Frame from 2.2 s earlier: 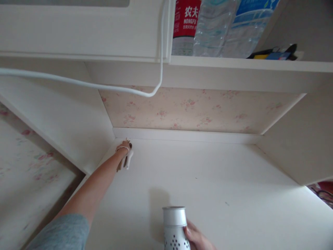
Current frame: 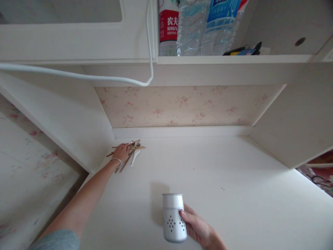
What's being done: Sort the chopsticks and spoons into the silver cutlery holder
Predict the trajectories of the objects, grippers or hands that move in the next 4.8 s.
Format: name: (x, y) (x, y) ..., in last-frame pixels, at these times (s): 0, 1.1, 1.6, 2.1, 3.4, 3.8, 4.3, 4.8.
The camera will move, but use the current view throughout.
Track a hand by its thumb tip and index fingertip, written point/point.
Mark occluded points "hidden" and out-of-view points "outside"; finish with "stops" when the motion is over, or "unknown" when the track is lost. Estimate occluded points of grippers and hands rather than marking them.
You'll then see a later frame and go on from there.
silver cutlery holder: (174, 217) (162, 147) (157, 139) stops
left hand: (130, 148)/(131, 145) (137, 173)/(139, 169) (138, 191)/(141, 193) (143, 174)/(145, 174) (157, 180)/(158, 182) (156, 180)/(158, 182) (147, 168)/(148, 168) (141, 149)/(139, 144)
right hand: (182, 214)/(170, 206) (158, 151)/(165, 143) (153, 144)/(162, 134) (142, 198)/(142, 187) (152, 184)/(151, 183) (152, 185)/(151, 183) (151, 187)/(150, 184) (153, 190)/(149, 193)

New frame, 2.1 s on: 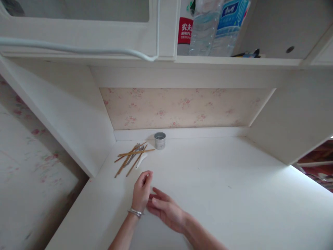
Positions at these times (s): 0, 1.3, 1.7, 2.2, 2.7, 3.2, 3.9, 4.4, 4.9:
bunch of chopsticks and spoons: (132, 157) (132, 157) (132, 157) (132, 157) (135, 156) (135, 167) (135, 184) stops
left hand: (152, 174)/(153, 175) (166, 179)/(166, 182) (165, 179)/(166, 183) (154, 168)/(155, 169) (145, 150)/(142, 145) (152, 166)/(150, 160) (154, 192)/(150, 184) (146, 187)/(146, 184) (140, 186)/(142, 186)
right hand: (153, 199)/(150, 188) (162, 184)/(159, 184) (161, 186)/(159, 184) (160, 188)/(158, 185) (161, 192)/(158, 194) (162, 192)/(158, 195) (160, 196)/(157, 198) (163, 167)/(162, 163) (160, 145)/(162, 142)

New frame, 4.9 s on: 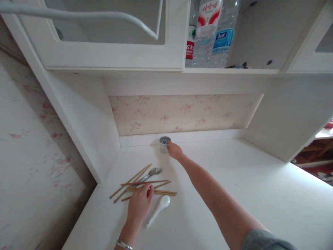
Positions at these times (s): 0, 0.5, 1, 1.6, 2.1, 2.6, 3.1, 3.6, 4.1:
silver cutlery holder: (164, 144) (176, 154) (193, 180) stops
dark brown wooden chopstick: (145, 183) (145, 183) (145, 183) (145, 183) (145, 183) (145, 183) (152, 178) (168, 153) (187, 158)
left hand: (151, 187)/(152, 188) (152, 187)/(150, 197) (153, 185)/(150, 196) (154, 184)/(149, 196) (154, 185)/(150, 196) (151, 179)/(148, 186) (157, 178)/(157, 181) (176, 150)/(172, 149) (191, 151)/(190, 152)
right hand: (166, 147)/(168, 145) (183, 155)/(180, 154) (202, 185)/(197, 183) (207, 176)/(203, 173) (202, 179)/(199, 179) stops

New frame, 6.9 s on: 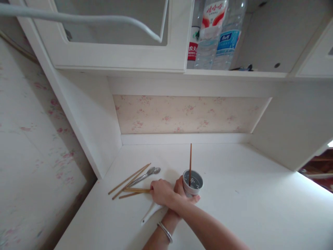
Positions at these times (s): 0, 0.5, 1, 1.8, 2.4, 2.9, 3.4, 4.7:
light wooden chopstick: (145, 190) (141, 175) (200, 146) (191, 165) stops
brown wooden chopstick: (138, 193) (138, 193) (138, 193) (138, 193) (138, 193) (138, 193) (149, 182) (187, 161)
right hand: (153, 191)/(153, 190) (150, 177)/(147, 178) (200, 147)/(202, 139) (193, 163)/(189, 165) (200, 194)/(190, 171) (195, 196)/(190, 174) (195, 195)/(190, 174) (197, 192)/(190, 172)

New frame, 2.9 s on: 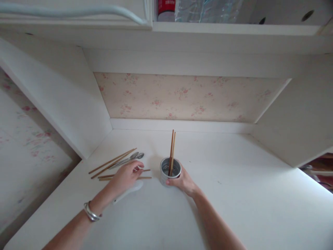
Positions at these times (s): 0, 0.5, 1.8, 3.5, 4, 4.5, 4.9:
brown wooden chopstick: (124, 174) (130, 166) (168, 149) (169, 155) stops
light wooden chopstick: (125, 179) (125, 179) (125, 179) (120, 179) (124, 165) (173, 144) (179, 151)
left hand: (142, 170)/(144, 169) (135, 165)/(135, 168) (171, 149)/(170, 149) (174, 182)/(166, 161) (172, 183)/(166, 161) unknown
right hand: (165, 184)/(167, 162) (166, 184)/(168, 162) (167, 181)/(167, 160) (123, 181)/(127, 182) (125, 172)/(122, 169) (169, 145)/(183, 130) (178, 148)/(179, 146)

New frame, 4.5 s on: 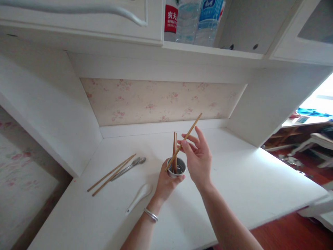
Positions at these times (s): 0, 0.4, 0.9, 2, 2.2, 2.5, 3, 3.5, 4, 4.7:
light wooden chopstick: (184, 141) (183, 148) (179, 153) stops
tan wooden chopstick: (111, 173) (111, 173) (111, 173) (111, 173) (112, 172) (110, 168) (162, 136) (171, 151) (171, 154) (172, 154)
right hand: (184, 142)/(193, 128) (183, 146)/(183, 144) (180, 152)/(176, 150) (177, 179)/(174, 161) (177, 179)/(174, 161) (177, 179)/(174, 160) stops

